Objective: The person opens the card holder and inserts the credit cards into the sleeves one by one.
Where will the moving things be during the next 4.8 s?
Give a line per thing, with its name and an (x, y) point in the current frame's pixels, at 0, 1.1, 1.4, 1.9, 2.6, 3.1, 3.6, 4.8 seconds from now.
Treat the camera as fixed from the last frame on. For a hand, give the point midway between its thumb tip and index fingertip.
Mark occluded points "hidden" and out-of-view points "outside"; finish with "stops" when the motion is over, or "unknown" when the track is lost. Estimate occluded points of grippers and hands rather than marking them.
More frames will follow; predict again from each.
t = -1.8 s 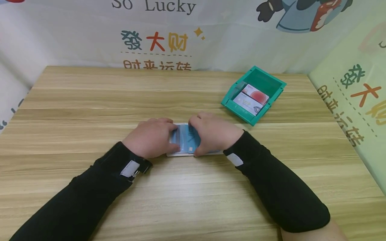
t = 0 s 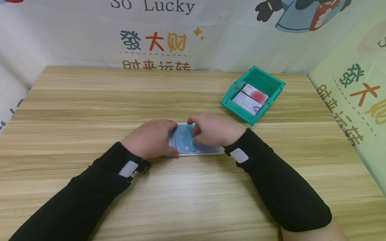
white credit card: (247, 103) (247, 103) (247, 103) (247, 103) (243, 101) (242, 100) (242, 99) (248, 85)
right hand: (186, 132) (181, 135) (189, 123) (238, 93) (243, 103) (243, 103) (243, 100) (246, 83)

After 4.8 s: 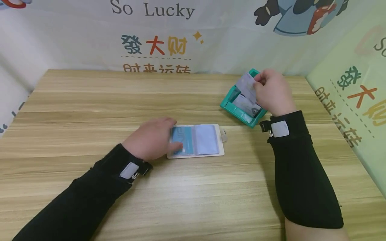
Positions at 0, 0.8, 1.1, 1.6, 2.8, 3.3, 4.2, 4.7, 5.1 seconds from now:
white credit card: (247, 88) (195, 119) (190, 124) (185, 135) (187, 137) (190, 138) (194, 139) (201, 139) (202, 140)
left hand: (177, 133) (184, 117) (180, 117) (178, 125) (181, 128) (183, 130) (187, 130) (190, 134) (192, 137)
right hand: (245, 85) (195, 115) (196, 119) (204, 136) (204, 139) stops

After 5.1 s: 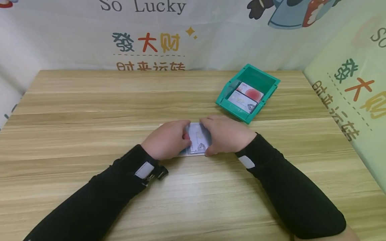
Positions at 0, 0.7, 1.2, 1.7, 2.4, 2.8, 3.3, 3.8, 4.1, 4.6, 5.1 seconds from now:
white credit card: (197, 138) (198, 138) (197, 138) (197, 138) (197, 138) (197, 138) (197, 138) (197, 140) (193, 138) (182, 138) (180, 141)
left hand: (187, 135) (187, 133) (187, 134) (173, 135) (175, 138) (175, 138) (175, 138) (177, 138) (177, 137) (175, 140) (167, 127)
right hand: (197, 137) (197, 136) (196, 135) (194, 136) (193, 137) (193, 137) (193, 137) (193, 130) (188, 121) (182, 129) (183, 136)

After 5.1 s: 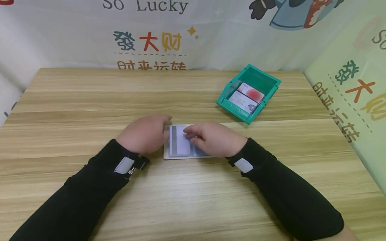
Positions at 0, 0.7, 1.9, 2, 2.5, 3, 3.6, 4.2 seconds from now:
white credit card: (243, 102) (237, 98) (247, 89) (249, 87) (223, 110) (203, 130) (202, 132) (195, 147)
left hand: (168, 127) (171, 139) stops
right hand: (184, 135) (238, 102) (240, 84) (243, 80) (216, 97) (198, 119) (197, 123) (192, 129)

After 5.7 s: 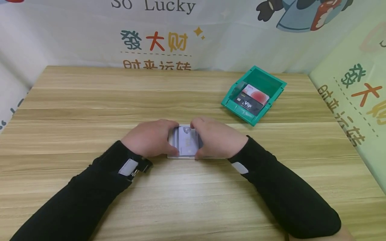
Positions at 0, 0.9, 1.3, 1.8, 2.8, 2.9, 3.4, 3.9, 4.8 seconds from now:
white card holder: (195, 142) (195, 141) (196, 142) (195, 142) (197, 140) (197, 140) (205, 139) (208, 138) (209, 140)
left hand: (176, 140) (176, 143) (175, 140) (177, 134) (181, 123) (182, 123) (193, 121) (203, 133) (202, 138)
right hand: (188, 143) (189, 138) (202, 135) (201, 136) (198, 135) (198, 135) (202, 131) (212, 132) (205, 135)

